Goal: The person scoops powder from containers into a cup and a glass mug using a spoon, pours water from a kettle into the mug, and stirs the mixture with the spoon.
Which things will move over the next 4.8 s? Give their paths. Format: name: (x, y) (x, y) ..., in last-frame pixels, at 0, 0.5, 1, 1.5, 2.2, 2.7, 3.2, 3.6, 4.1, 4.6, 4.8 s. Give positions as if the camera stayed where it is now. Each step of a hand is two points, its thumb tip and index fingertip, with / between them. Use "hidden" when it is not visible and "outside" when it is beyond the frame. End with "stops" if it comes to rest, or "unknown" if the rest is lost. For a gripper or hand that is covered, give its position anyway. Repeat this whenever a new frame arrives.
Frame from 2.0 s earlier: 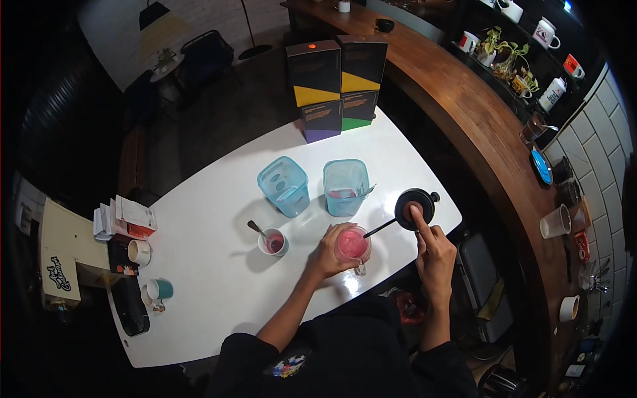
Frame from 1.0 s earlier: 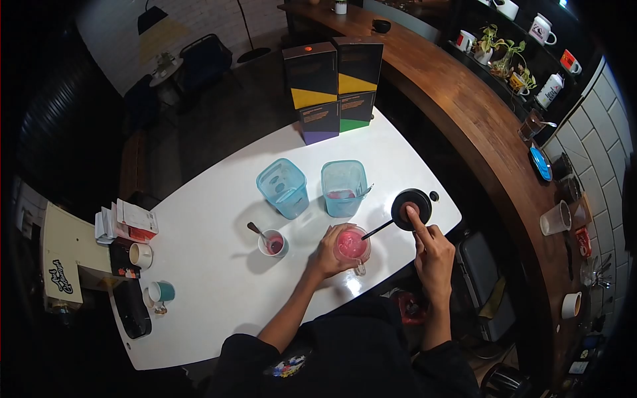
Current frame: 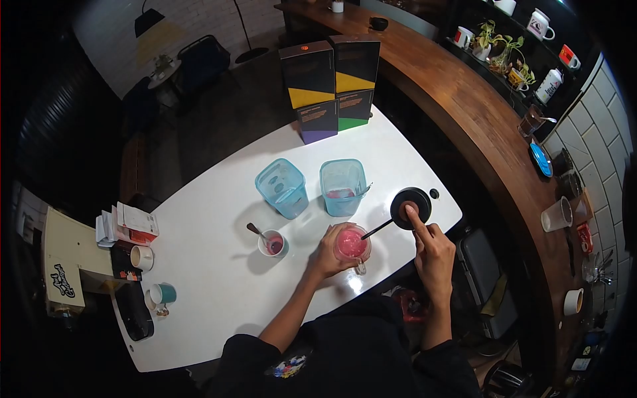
black gooseneck kettle: (410, 208) (411, 209) (407, 211) (406, 211) (403, 220) (394, 218) (388, 219) (383, 221) stops
glass mug with pink drink: (351, 245) (352, 245) (352, 245) (351, 245) (349, 247) (324, 259) (306, 276) (272, 286) (263, 285) stops
small metal spoon: (261, 234) (261, 234) (261, 234) (261, 234) (261, 234) (261, 234) (261, 234) (261, 234) (269, 228) (265, 242) (264, 255)
left hand: (362, 260)/(352, 225) (364, 260)/(352, 225) (362, 260)/(351, 224) (363, 261)/(351, 224) (362, 261)/(349, 227) (338, 273)/(321, 239) (317, 287)/(299, 256) (288, 296)/(266, 268) (276, 295)/(254, 266) stops
right hand: (420, 236)/(410, 204) (421, 235)/(410, 205) (419, 236)/(406, 206) (417, 235)/(404, 206) (408, 239)/(416, 208) (398, 235)/(407, 205) (392, 237)/(403, 208) (294, 243)/(293, 227) (259, 227)/(261, 218) (272, 233)/(274, 230) (276, 247)/(277, 245)

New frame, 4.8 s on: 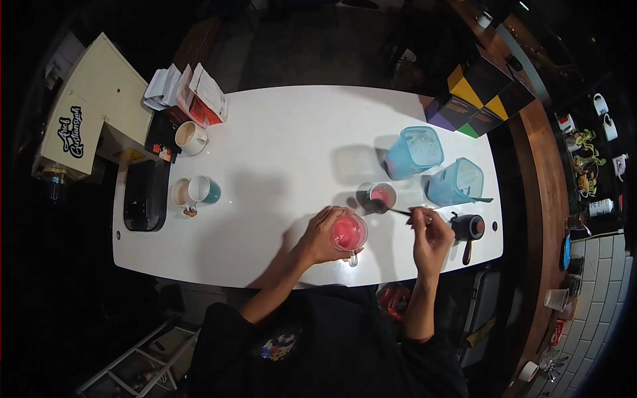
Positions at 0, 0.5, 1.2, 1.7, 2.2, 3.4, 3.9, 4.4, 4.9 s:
small metal spoon: (394, 210) (358, 238) (351, 235) (355, 229) (355, 228) (364, 231) (357, 237) (356, 239) (352, 238)
right hand: (414, 209)/(411, 206) (362, 236)/(362, 230) (353, 237)/(349, 229) (357, 233)/(354, 224) (359, 236)/(355, 227) (364, 232)/(361, 225) (361, 239)/(357, 232) stops

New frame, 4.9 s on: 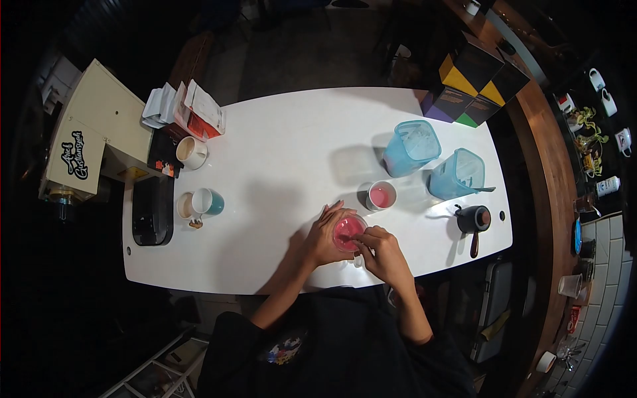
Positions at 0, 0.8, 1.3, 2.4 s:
small metal spoon: (353, 239) (360, 238) (371, 234) (393, 203)
right hand: (359, 241)/(354, 234) (367, 240)/(363, 233) (389, 234)/(387, 230) (399, 202)/(397, 201)

